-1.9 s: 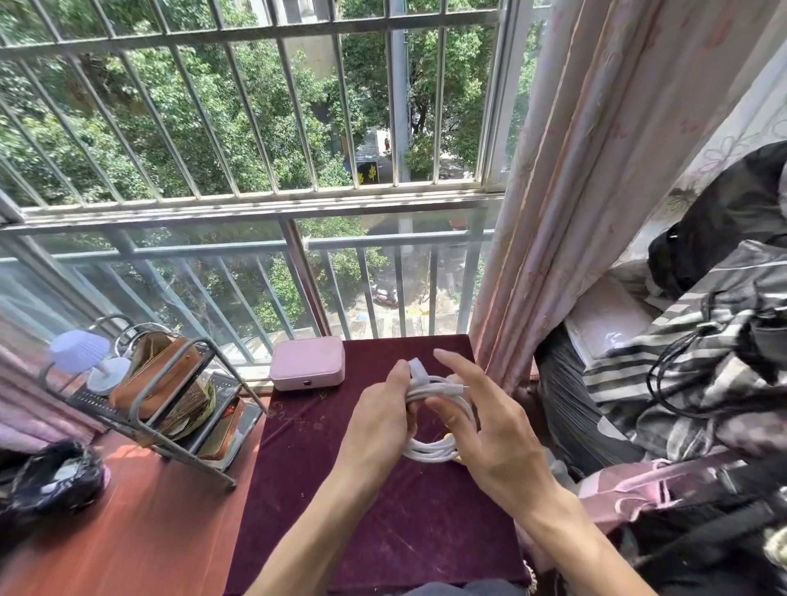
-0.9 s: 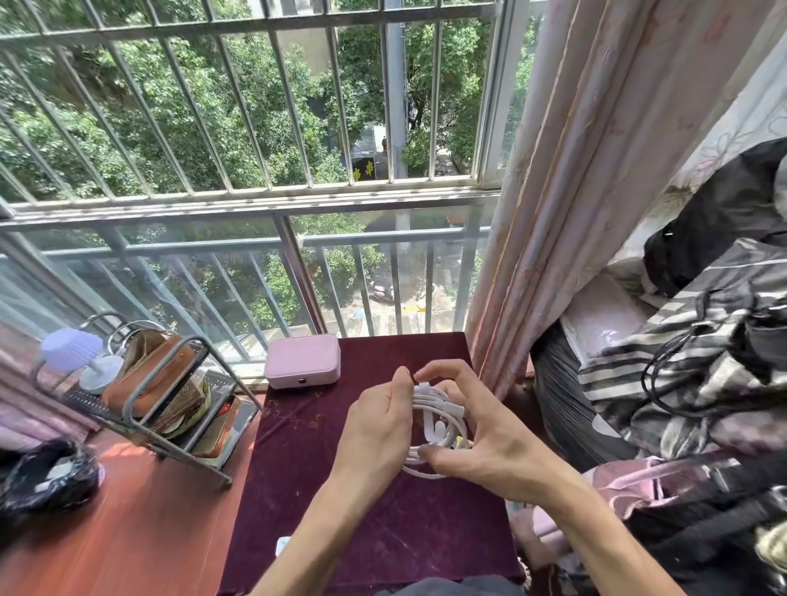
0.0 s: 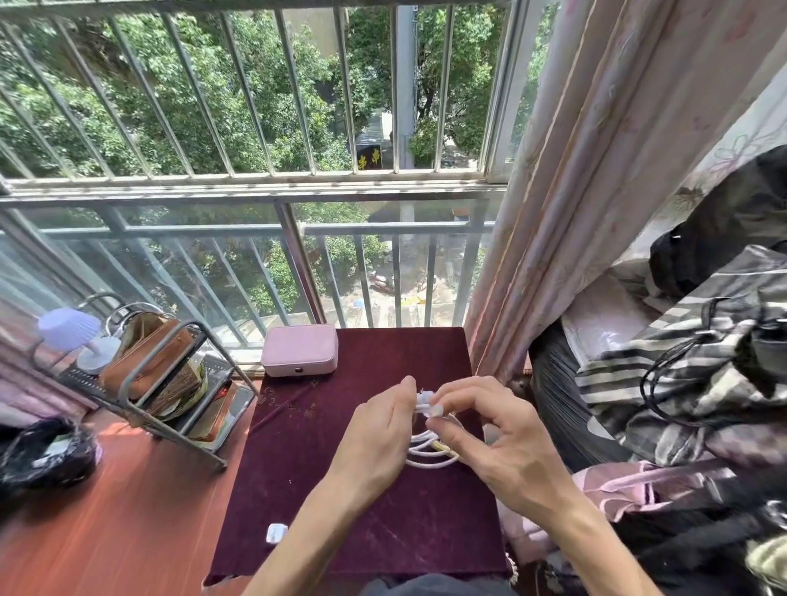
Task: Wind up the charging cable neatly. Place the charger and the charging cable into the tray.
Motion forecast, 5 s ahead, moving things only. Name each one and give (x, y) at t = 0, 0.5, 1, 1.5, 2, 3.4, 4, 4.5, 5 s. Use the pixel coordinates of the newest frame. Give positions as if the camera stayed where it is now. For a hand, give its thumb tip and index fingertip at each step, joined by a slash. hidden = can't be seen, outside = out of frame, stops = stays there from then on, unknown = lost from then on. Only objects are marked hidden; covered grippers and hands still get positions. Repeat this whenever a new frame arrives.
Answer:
coiled white charging cable: (430, 437) (433, 450) (436, 451) (428, 453) (410, 442) (442, 532) (416, 505) (285, 583) outside
white charger plug: (277, 533) (277, 533) (277, 533) (277, 533) (277, 533) (284, 526) outside outside outside
left hand: (413, 378)/(427, 425) (414, 406)/(390, 439) (411, 408)/(410, 450) (407, 408)/(405, 446) (381, 390)/(405, 440) (295, 525)/(284, 534) outside outside outside
right hand: (432, 424)/(432, 415) (433, 395)/(429, 392) (420, 424)/(422, 432) (419, 417)/(415, 444) (407, 398)/(397, 425) (455, 531)/(446, 541) (426, 497)/(424, 511) (296, 566)/(301, 586) outside

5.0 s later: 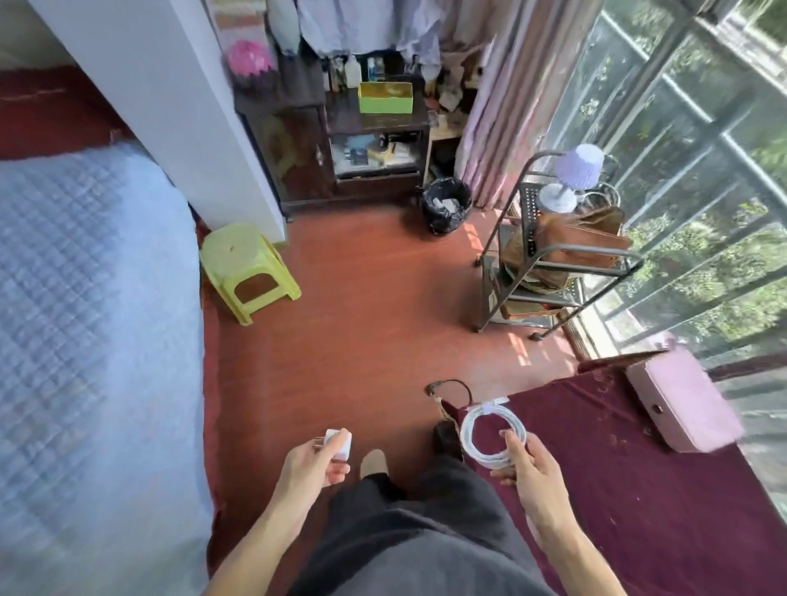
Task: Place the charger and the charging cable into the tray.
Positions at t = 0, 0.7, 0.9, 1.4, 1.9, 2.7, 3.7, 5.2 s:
coiled white charging cable: (492, 434) (465, 252) (446, 219) (409, 133) (420, 95) (404, 42) (396, 90) (396, 92)
white charger plug: (337, 444) (359, 255) (346, 224) (316, 136) (341, 83) (341, 34) (366, 66) (374, 98)
left hand: (345, 437)/(344, 448) (363, 249)/(361, 265) (351, 222)/(350, 232) (322, 133)/(321, 147) (345, 84)/(345, 93) (344, 35)/(340, 45) (371, 73)/(371, 74) (378, 101)/(369, 104)
right hand: (506, 437)/(497, 444) (477, 250)/(469, 259) (456, 214)/(451, 228) (416, 128)/(411, 138) (426, 91)/(421, 103) (410, 38)/(405, 46) (405, 89)/(404, 90) (405, 96)/(403, 97)

